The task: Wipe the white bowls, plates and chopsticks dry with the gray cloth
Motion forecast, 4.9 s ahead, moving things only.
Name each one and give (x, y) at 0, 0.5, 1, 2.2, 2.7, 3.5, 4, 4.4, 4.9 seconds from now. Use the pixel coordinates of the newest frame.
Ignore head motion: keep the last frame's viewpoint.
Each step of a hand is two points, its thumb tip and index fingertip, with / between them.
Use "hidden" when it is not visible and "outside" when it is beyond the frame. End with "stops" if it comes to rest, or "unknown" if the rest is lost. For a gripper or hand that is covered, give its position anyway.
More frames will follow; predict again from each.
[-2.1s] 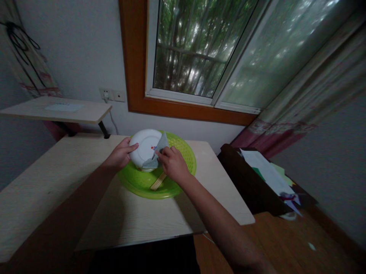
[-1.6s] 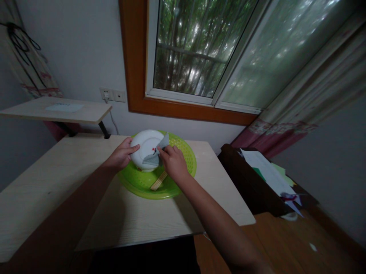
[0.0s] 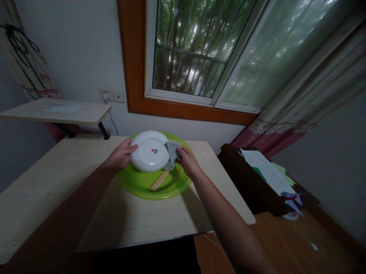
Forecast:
gray cloth: (172, 154) (170, 151) (169, 150) (163, 153) (167, 151) (167, 147) (166, 147) (163, 152) (168, 150)
left hand: (139, 146)/(139, 141) (141, 148)/(141, 142) (142, 148)/(141, 142) (141, 146)/(145, 139) (140, 151)/(141, 136) (141, 151)/(139, 133) stops
right hand: (177, 147)/(176, 150) (171, 148)/(168, 150) (174, 147)/(172, 145) (162, 164)/(156, 163) (169, 159)/(166, 154) (164, 163)/(162, 157) (163, 161)/(162, 158) (160, 165)/(158, 161) (168, 157)/(166, 153)

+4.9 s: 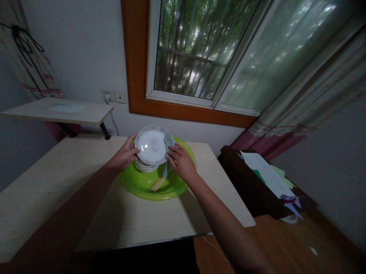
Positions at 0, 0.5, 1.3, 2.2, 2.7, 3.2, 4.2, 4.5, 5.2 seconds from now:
gray cloth: (169, 151) (172, 156) (170, 159) (175, 161) (164, 148) (153, 158) (153, 159) (149, 153) (160, 154)
right hand: (169, 158)/(166, 154) (174, 146)/(176, 143) (171, 149)/(172, 149) (176, 148)/(180, 155) (169, 155)/(166, 152) (156, 168)/(151, 165) (158, 165)/(158, 169) (152, 161)/(147, 155) (163, 160)/(165, 165)

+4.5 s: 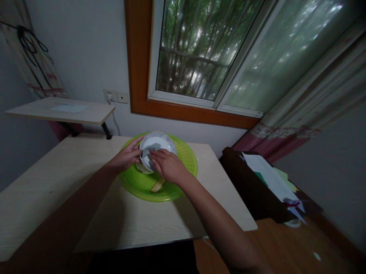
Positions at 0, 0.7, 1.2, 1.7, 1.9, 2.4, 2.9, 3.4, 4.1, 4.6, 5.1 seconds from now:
white plate with floral pattern: (158, 150) (156, 150) (158, 152) (154, 150) (155, 149) (155, 147) (160, 152) (167, 148) (166, 148) (152, 152) (150, 148)
gray cloth: (150, 154) (161, 155) (153, 145) (167, 145) (163, 159) (181, 168) (176, 174) (180, 169) (175, 157) (171, 146) (166, 143)
left hand: (146, 152)/(147, 137) (144, 152)/(144, 136) (146, 153)/(146, 137) (143, 151)/(143, 136) (143, 151)/(142, 135) (141, 150)/(140, 134) (144, 153)/(145, 136) (144, 148)/(145, 139) (152, 146)/(155, 143) unknown
right hand: (153, 162)/(148, 156) (163, 161)/(166, 166) (152, 158)/(145, 151) (166, 157)/(164, 151) (167, 166)/(162, 162) (181, 156)/(180, 158) (172, 155)/(168, 156) (184, 146)/(180, 148) (181, 150)/(179, 139) (163, 163)/(159, 149) (160, 167)/(161, 151)

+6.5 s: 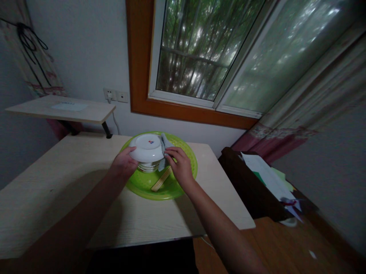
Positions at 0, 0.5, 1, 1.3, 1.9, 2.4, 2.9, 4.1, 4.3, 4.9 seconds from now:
white plate with floral pattern: (148, 148) (151, 151) (153, 153) (153, 157) (155, 159) (152, 156) (151, 154) (147, 151) stops
gray cloth: (165, 148) (171, 148) (169, 140) (156, 141) (164, 138) (167, 142) (159, 142) (162, 147) (152, 146) (157, 147)
left hand: (137, 147)/(139, 142) (140, 150)/(141, 139) (143, 154)/(143, 143) (147, 156)/(147, 148) (150, 160)/(150, 151) (146, 152)/(145, 146) (145, 151)/(146, 144) (141, 147)/(140, 141) stops
right hand: (167, 156)/(163, 153) (171, 153)/(169, 151) (172, 147)/(169, 144) (155, 158)/(147, 150) (166, 150)/(162, 140) (167, 154)/(163, 147) (156, 161)/(153, 149) (161, 160)/(157, 158) (154, 163)/(147, 158) (161, 163)/(153, 156)

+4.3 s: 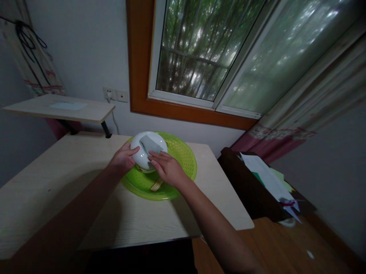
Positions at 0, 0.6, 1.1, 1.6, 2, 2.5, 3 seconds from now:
white plate with floral pattern: (148, 151) (148, 151) (148, 153) (149, 151) (151, 153) (152, 150) (168, 151)
gray cloth: (151, 146) (156, 147) (160, 139) (171, 160) (155, 146) (180, 164) (173, 177)
left hand: (141, 148)/(141, 140) (141, 148)/(141, 141) (143, 151)/(143, 142) (139, 148)/(139, 141) (144, 151)/(144, 144) (145, 151)/(141, 143) (163, 161)/(160, 154)
right hand: (153, 163)/(146, 158) (161, 163)/(152, 156) (158, 154)/(154, 142) (174, 157)/(171, 148) (161, 161)/(151, 157) (179, 158)/(176, 156) (192, 139)/(186, 138)

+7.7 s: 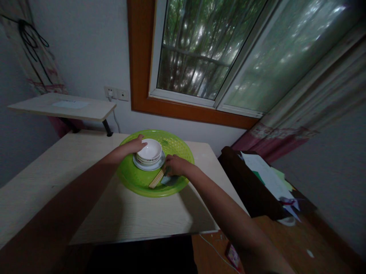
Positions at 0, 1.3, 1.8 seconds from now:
wooden chopsticks: (159, 177) (151, 166) (151, 154)
left hand: (148, 143)/(146, 138) (153, 171)/(153, 167) (143, 148)/(141, 152)
right hand: (168, 176)/(164, 170) (156, 169)/(157, 168) (170, 168)/(170, 162)

